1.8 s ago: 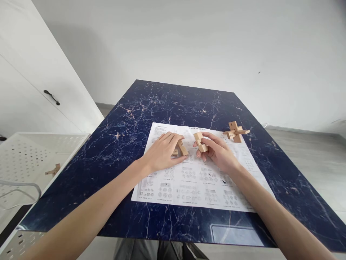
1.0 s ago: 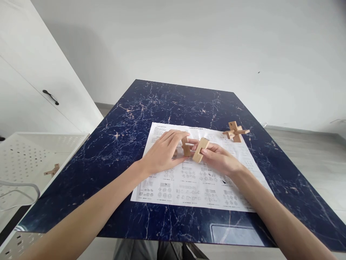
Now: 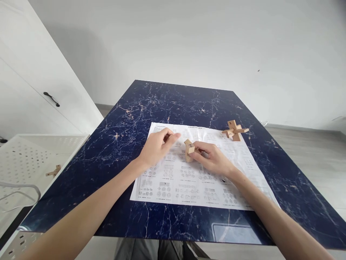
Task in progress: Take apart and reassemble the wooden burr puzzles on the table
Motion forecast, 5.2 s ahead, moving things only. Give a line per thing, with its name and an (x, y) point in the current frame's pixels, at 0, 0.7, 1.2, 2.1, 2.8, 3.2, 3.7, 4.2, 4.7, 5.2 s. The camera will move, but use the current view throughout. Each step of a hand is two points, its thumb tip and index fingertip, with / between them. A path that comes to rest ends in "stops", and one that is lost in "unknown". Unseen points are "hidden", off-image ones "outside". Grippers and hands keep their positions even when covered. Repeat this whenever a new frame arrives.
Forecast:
light notched wooden piece marked 3: (189, 150) (186, 147) (191, 153) (192, 148) (195, 140) (192, 139) (198, 138) (199, 138) (202, 136) (196, 131)
light notched wooden piece marked 1: (190, 148) (188, 151) (184, 153) (186, 149) (186, 153) (183, 150) (183, 150) (186, 149) (176, 141) (178, 136)
light notched wooden piece marked 2: hidden (167, 141) (174, 142) (180, 148) (183, 144) (171, 123) (171, 135) hidden hidden hidden
left hand: (181, 135)/(173, 145) (173, 131)/(177, 134) (181, 132)/(182, 142) (188, 142)/(187, 141) (192, 149)/(192, 141) (173, 131)/(172, 126) (178, 142)/(176, 132) (193, 154)/(190, 145) (175, 125)/(182, 147) (185, 139)/(186, 142)
right hand: (189, 152)/(190, 158) (189, 156)/(186, 158) (190, 151)/(193, 160) (192, 148)/(186, 153) (193, 145)/(189, 148) (196, 139)/(194, 134) (205, 132)/(200, 135) (207, 130)/(202, 135) (209, 130)/(201, 135) (203, 134)/(195, 133)

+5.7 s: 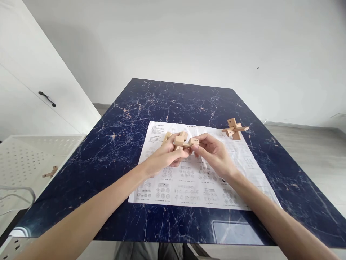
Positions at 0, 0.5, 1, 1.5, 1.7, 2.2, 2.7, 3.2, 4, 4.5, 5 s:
light notched wooden piece marked 1: (182, 139) (184, 140) (184, 144) (183, 150) (183, 151) (190, 151) (189, 155) (189, 152) stops
left hand: (191, 156)/(189, 145) (192, 151)/(193, 146) (188, 136)/(196, 145) (191, 139)/(195, 146) (192, 140)/(196, 145) (191, 139)/(195, 148) (192, 141)/(192, 152) (190, 140)/(193, 150) (189, 139)/(190, 151) (204, 165)/(197, 142) (202, 166)/(195, 141)
right hand: (192, 147)/(193, 145) (191, 148)/(193, 146) (191, 147)/(194, 148) (191, 149)/(195, 151) (191, 150)/(196, 153) (195, 143)/(200, 155) (194, 144)/(200, 158) (193, 144)/(195, 159) stops

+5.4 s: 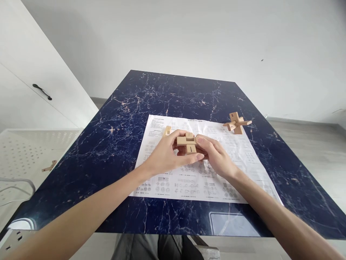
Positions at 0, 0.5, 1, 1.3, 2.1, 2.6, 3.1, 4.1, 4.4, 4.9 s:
light notched wooden piece marked 3: (189, 142) (190, 142) (190, 140) (191, 140) (192, 141) (192, 142) (160, 115) (170, 122) (173, 124) (177, 125)
light notched wooden piece marked 1: (190, 144) (191, 145) (191, 146) (191, 146) (193, 148) (193, 148) (162, 118) (172, 125) (175, 127) (178, 130)
light notched wooden piece marked 2: (167, 131) (167, 131) (167, 131) (167, 131) (167, 131) (167, 131) (167, 131) (185, 138) (195, 131) (202, 139)
left hand: (205, 158)/(195, 142) (203, 161)/(196, 145) (206, 164)/(196, 142) (205, 164)/(196, 137) (206, 167)/(198, 136) (205, 166)/(198, 135) (177, 121)/(168, 113) (185, 130)/(176, 121) (188, 134)/(179, 121) (192, 140)/(182, 124)
right hand: (196, 137)/(202, 153) (197, 141)/(204, 154) (198, 137)/(205, 153) (198, 137)/(206, 153) (198, 138)/(204, 155) (197, 137)/(206, 153) (197, 133)/(199, 147) (185, 144)/(186, 144) (202, 127)/(192, 133) (201, 127)/(196, 140)

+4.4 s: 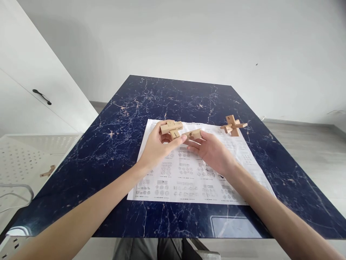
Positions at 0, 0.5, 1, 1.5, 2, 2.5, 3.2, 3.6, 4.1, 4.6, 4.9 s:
light notched wooden piece marked 3: (171, 128) (175, 129) (179, 132) (183, 134) (187, 138) (187, 139) (188, 144) (186, 141) (184, 139) (188, 141) (190, 144)
light notched wooden piece marked 1: (173, 131) (177, 134) (180, 138) (184, 140) (187, 144) (187, 146) (188, 150) (186, 148) (186, 146) (188, 147) (190, 150)
light notched wooden piece marked 2: (192, 135) (199, 142) (196, 147) (197, 148) (192, 151) (192, 147) (190, 149) (189, 147) (189, 142) (188, 142) (190, 145)
left hand: (186, 138)/(177, 125) (190, 143)/(180, 127) (192, 149)/(183, 128) (195, 153)/(188, 128) (195, 157)/(192, 131) (194, 157)/(193, 134) (190, 154)/(192, 142) (189, 153)/(190, 138) (193, 155)/(188, 134) (198, 165)/(196, 136) (199, 168)/(199, 139)
right hand: (199, 131)/(190, 136) (198, 130)/(195, 143) (194, 138)/(204, 161) (201, 139)/(191, 155) (197, 142)/(199, 173) (198, 141)/(178, 148) (192, 145)/(179, 147) (192, 145)/(178, 147) (197, 139)/(178, 142) (194, 143)/(191, 142) (197, 146)/(197, 152)

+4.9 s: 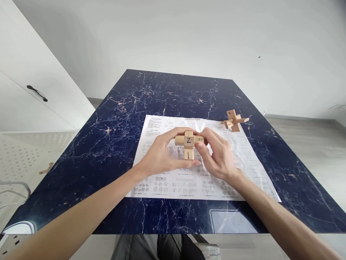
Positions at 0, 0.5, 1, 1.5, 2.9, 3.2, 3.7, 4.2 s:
light notched wooden piece marked 3: (189, 140) (185, 145) (187, 136) (229, 139) (246, 138) stops
light notched wooden piece marked 1: (189, 146) (187, 146) (188, 137) (229, 140) (244, 138) stops
light notched wooden piece marked 2: (189, 141) (189, 149) (186, 139) (228, 140) (244, 137) stops
left hand: (198, 165)/(198, 135) (197, 159)/(198, 132) (189, 151)/(186, 124) (186, 152)/(187, 135) (185, 147)/(185, 135) (185, 146)/(185, 135) (186, 146)/(186, 137) (185, 147)/(186, 138)
right hand: (196, 142)/(196, 148) (194, 137)/(201, 155) (195, 132)/(202, 147) (234, 136)/(248, 152) (239, 168)/(242, 183) (242, 168)/(242, 181) (243, 166)/(243, 180) (241, 165)/(242, 180)

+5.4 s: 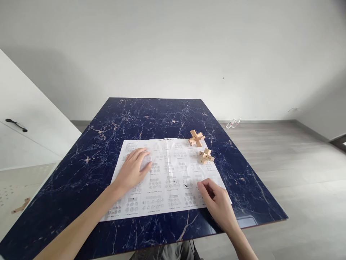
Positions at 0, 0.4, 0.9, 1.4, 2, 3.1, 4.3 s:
darker wooden cross burr puzzle: (196, 139) (196, 139) (196, 139) (196, 139) (196, 139) (196, 139) (155, 167)
left hand: (152, 162)/(151, 154) (136, 154)/(130, 145) (135, 154)/(128, 145) (135, 154)/(130, 146) (134, 155)/(129, 146) (152, 172)/(153, 158) (159, 188)/(152, 152)
right hand: (199, 183)/(202, 195) (199, 183)/(202, 194) (199, 184)/(202, 195) (200, 185)/(203, 196) (199, 186)/(203, 196) (206, 146)/(211, 146) (153, 161)/(156, 159)

